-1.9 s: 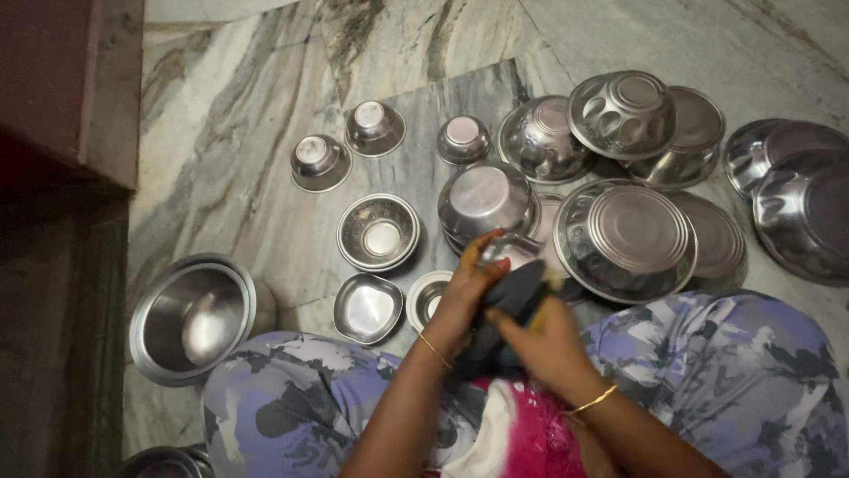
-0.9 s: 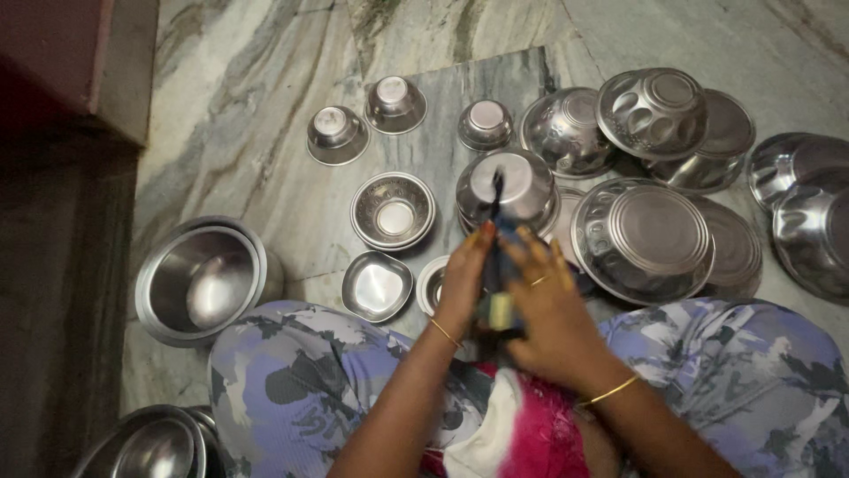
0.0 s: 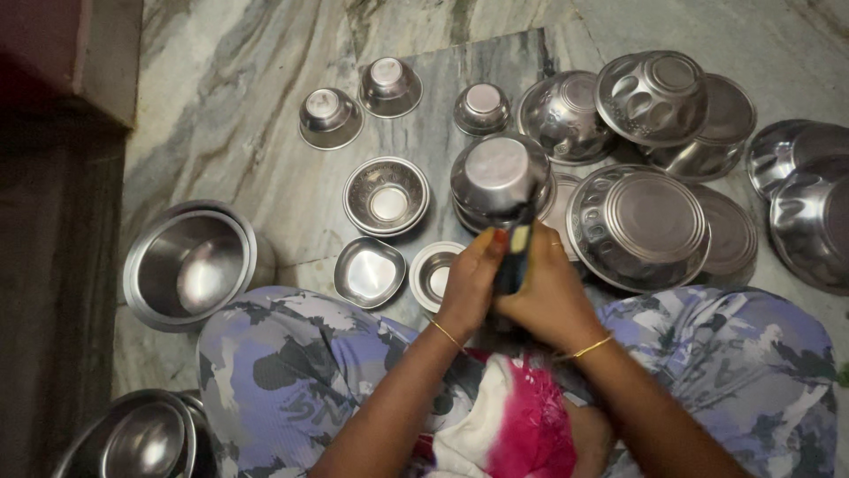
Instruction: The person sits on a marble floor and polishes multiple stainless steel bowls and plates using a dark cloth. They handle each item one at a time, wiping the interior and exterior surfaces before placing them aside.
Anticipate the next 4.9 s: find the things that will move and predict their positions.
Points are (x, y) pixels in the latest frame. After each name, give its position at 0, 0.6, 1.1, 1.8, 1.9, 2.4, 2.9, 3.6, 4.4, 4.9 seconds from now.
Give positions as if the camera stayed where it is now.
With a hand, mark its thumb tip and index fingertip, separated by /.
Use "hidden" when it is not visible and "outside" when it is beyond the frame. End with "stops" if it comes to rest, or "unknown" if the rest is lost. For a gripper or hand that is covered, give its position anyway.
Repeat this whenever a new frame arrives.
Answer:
dark grey and blue cloth: (515, 259) (524, 326) (557, 293) (527, 289) (551, 288) (557, 289) (472, 256) (499, 316) (508, 320) (498, 309)
small steel bowl: (494, 266) (507, 251) (499, 263) (494, 233) (502, 254) (502, 260) (391, 191) hidden hidden hidden
nested wide-rimmed steel bowls: (438, 275) (438, 275) (438, 275) (438, 275) (438, 275) (428, 299) (222, 221) (368, 200) (390, 198) (390, 198)
small shallow steel bowl: (482, 108) (482, 108) (482, 108) (482, 108) (482, 108) (482, 108) (482, 108) (482, 108) (492, 123) (460, 97)
left hand: (500, 234)/(515, 249) (457, 216)/(484, 214) (445, 225)/(464, 224) (466, 206)/(478, 204) (469, 216)/(471, 221) (415, 252)/(411, 254) (278, 209)/(266, 207) (360, 190)/(348, 181) (502, 130)/(486, 97) (470, 80)/(450, 84)
right hand: (499, 291)/(519, 236) (520, 316)/(511, 282) (557, 247)/(538, 246) (516, 302)/(523, 258) (548, 301)/(554, 250) (546, 285)/(546, 269) (398, 244)/(383, 219) (499, 321)/(503, 307) (494, 341)/(504, 305) (520, 326)/(537, 270)

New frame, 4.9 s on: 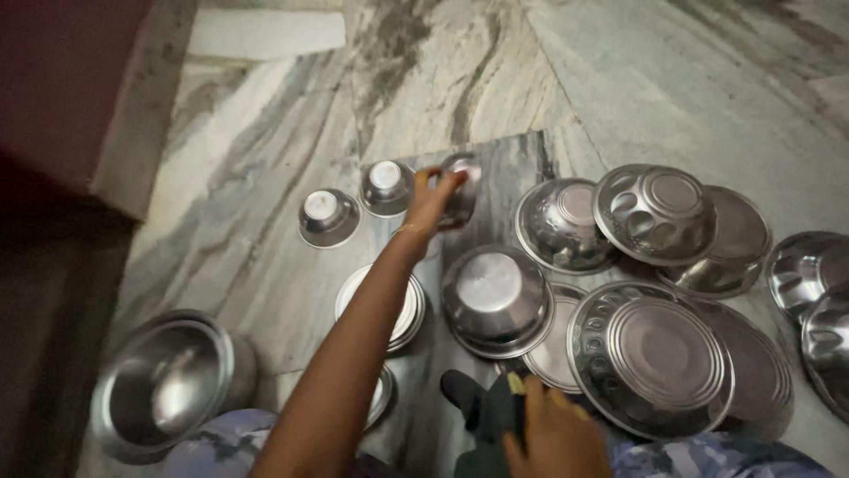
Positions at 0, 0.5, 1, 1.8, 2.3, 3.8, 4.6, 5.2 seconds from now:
dark grey and blue cloth: (491, 418) (545, 362) (516, 378) (479, 411) (532, 426) (478, 368) (469, 392) (463, 398)
small shallow steel bowl: (458, 189) (482, 345) (495, 365) (477, 342) hidden (458, 359) (447, 370) (458, 363)
left hand: (466, 178)/(448, 175) (438, 327)/(488, 319) (473, 343)/(492, 324) (448, 313)/(490, 323) (497, 337)/(510, 359) (442, 325)/(466, 329) (439, 326)/(465, 316) (442, 327)/(470, 333)
right hand: (515, 441)/(535, 375) (547, 410)/(543, 368) (504, 448)/(496, 419) (469, 426)/(479, 391) (562, 355)/(554, 353) (458, 427)/(452, 379) (480, 442)/(474, 392) (466, 450)/(458, 402)

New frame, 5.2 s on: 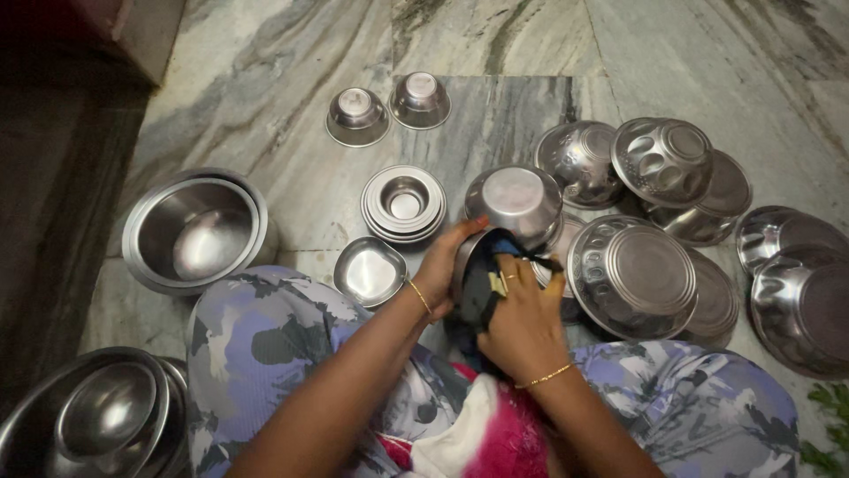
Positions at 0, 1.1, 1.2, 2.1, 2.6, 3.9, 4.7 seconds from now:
dark grey and blue cloth: (486, 285) (500, 287) (498, 290) (485, 283) (529, 309) (506, 327) (493, 320)
small shallow steel bowl: (478, 263) (490, 263) (491, 265) (479, 251) (520, 238) (535, 262) (504, 247)
left hand: (478, 221)/(499, 234) (486, 225)/(513, 233) (489, 230)/(520, 240) (467, 211)/(505, 223) (490, 199)/(503, 211) (520, 243)/(536, 252) (523, 259)/(487, 215)
right hand: (482, 328)/(481, 288) (489, 337)/(498, 317) (487, 343)/(492, 311) (488, 334)/(490, 305) (573, 267)/(576, 259) (512, 304)/(513, 270) (496, 295)/(509, 274)

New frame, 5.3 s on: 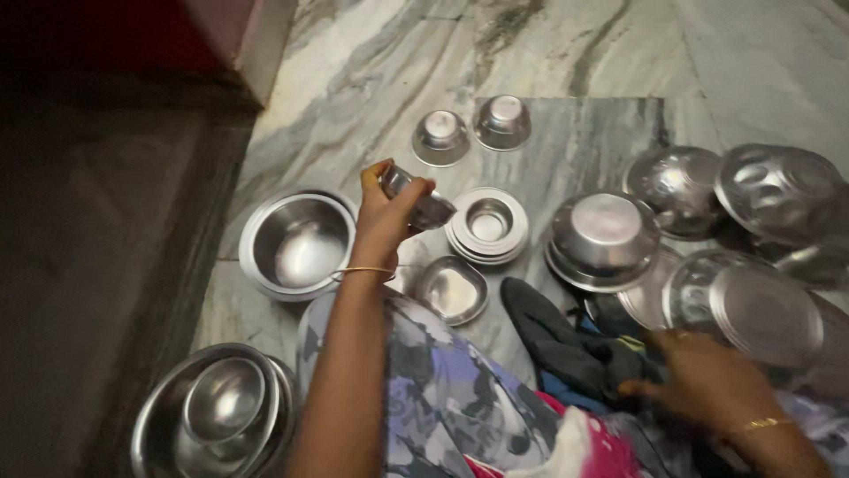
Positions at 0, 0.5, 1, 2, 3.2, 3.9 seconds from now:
dark grey and blue cloth: (577, 352) (560, 359) (560, 359) (560, 359) (588, 350) (635, 313)
nested wide-rimmed steel bowls: (488, 220) (493, 227) (502, 242) (518, 233) (519, 249) (519, 249)
small shallow steel bowl: (419, 198) (446, 209) (447, 208) (487, 254) hidden hidden
small flared steel bowl: (440, 137) (440, 137) (440, 137) (440, 137) (456, 133) (594, 321)
left hand: (430, 185)/(397, 162) (414, 193)/(418, 192) (426, 204)/(422, 198) (469, 230)/(453, 214) (476, 125)/(425, 107) (583, 261)/(609, 288)
right hand: (623, 386)/(645, 332) (515, 267)/(501, 250) (508, 273)/(511, 260) (522, 280)/(516, 261) (623, 353)/(623, 341) (607, 374)/(595, 306)

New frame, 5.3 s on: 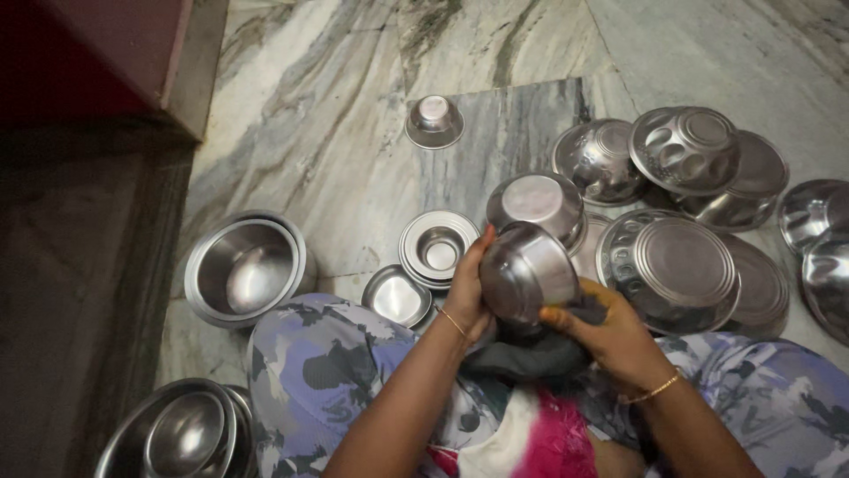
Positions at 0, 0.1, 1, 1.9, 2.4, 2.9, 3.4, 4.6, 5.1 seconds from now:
dark grey and blue cloth: (537, 352) (539, 348) (550, 285) (546, 333) (500, 320) (505, 322) (578, 304) (540, 324) (534, 335)
small flared steel bowl: (528, 274) (533, 273) (497, 301) (544, 286) (567, 255) (587, 287) (434, 161) (426, 176) (426, 176)
small flared steel bowl: (434, 121) (434, 121) (434, 121) (434, 121) (434, 121) (434, 121) (434, 121) (442, 127) (455, 101)
left hand: (485, 227)/(525, 235) (486, 226)/(512, 231) (482, 246)/(527, 254) (519, 269)/(536, 275) (574, 309)/(580, 286) (606, 339)/(598, 324) (450, 185)/(452, 182) (455, 134)/(437, 103) (466, 102)/(422, 73)
right hand: (548, 318)/(542, 298) (568, 292)/(569, 270) (497, 291)/(500, 247) (589, 248)/(570, 230) (595, 285)/(572, 276) (651, 277)/(639, 268) (620, 256)/(596, 254) (575, 305)/(564, 299) (553, 304)/(549, 311)

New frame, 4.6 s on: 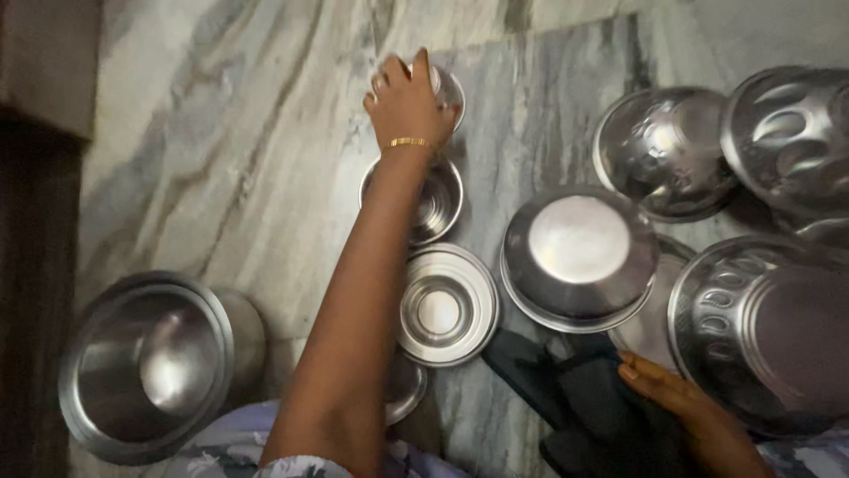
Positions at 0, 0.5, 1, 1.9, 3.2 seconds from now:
dark grey and blue cloth: (590, 405) (583, 425) (656, 388) (585, 422) (660, 447)
small flared steel bowl: (431, 98) (450, 59) (604, 271) (600, 435) (607, 458)
left hand: (452, 109)/(421, 59) (468, 61)/(391, 12) (521, 204)/(537, 188) (534, 319)/(566, 294) (543, 285)/(551, 276)
right hand: (645, 384)/(621, 361) (611, 380)/(600, 380) (767, 359)/(734, 343) outside/(533, 428) (730, 421)/(689, 370)

